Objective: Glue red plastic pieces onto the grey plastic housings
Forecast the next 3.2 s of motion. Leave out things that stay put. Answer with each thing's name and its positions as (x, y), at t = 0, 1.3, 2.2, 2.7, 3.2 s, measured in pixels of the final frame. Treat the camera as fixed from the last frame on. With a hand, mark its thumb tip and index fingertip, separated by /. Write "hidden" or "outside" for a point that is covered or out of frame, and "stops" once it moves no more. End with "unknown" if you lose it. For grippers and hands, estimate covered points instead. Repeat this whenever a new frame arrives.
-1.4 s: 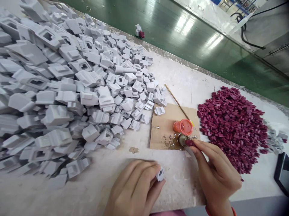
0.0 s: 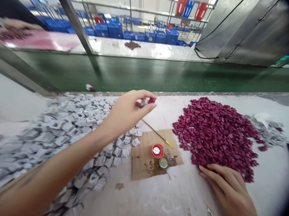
grey plastic housing: (144, 103) (130, 94) stops
red plastic piece: (152, 100) (133, 95) stops
red plastic piece: hidden (183, 188) (164, 163) (163, 163) (164, 170)
left hand: (152, 106)/(153, 104) (124, 202)/(141, 198) unknown
right hand: (210, 178)/(201, 169) (189, 188)/(187, 174) (171, 169)/(162, 163) (171, 169)/(162, 164) (173, 177)/(163, 172)

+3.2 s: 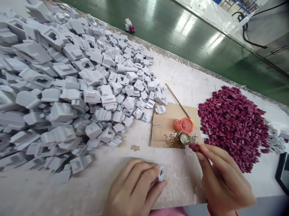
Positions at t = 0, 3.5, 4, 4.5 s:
grey plastic housing: (161, 175) (151, 15) stops
red plastic piece: (195, 147) (157, 19) stops
red plastic piece: hidden (211, 164) (193, 143) (190, 141)
right hand: (197, 155)/(201, 150) (208, 165)/(215, 155) (197, 148)/(195, 142) (195, 146)/(192, 140)

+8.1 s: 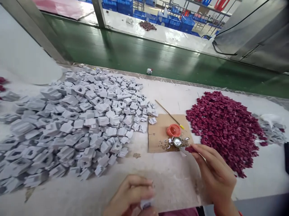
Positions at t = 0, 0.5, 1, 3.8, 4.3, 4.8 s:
grey plastic housing: hidden hidden (155, 187) (151, 65) stops
red plastic piece: (190, 149) (180, 143) (182, 145) (154, 67) stops
red plastic piece: hidden hidden hidden (190, 150) (179, 143) (179, 143)
right hand: (194, 155)/(192, 147) (187, 149)/(179, 140) (188, 152)/(183, 144) (194, 155)/(193, 147) (185, 149)/(179, 143) (185, 149)/(180, 142)

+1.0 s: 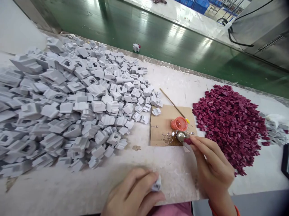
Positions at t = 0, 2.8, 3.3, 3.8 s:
grey plastic housing: (156, 184) (163, 40) stops
red plastic piece: (187, 140) (166, 44) stops
red plastic piece: hidden (197, 146) (185, 139) (186, 139)
right hand: (194, 149)/(192, 141) (201, 152)/(202, 144) (190, 145)/(186, 138) (190, 145)/(189, 138)

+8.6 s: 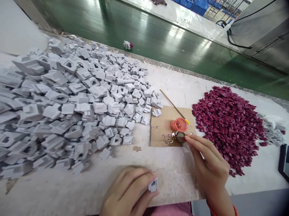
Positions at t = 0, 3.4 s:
red plastic piece: (184, 139) (96, 29)

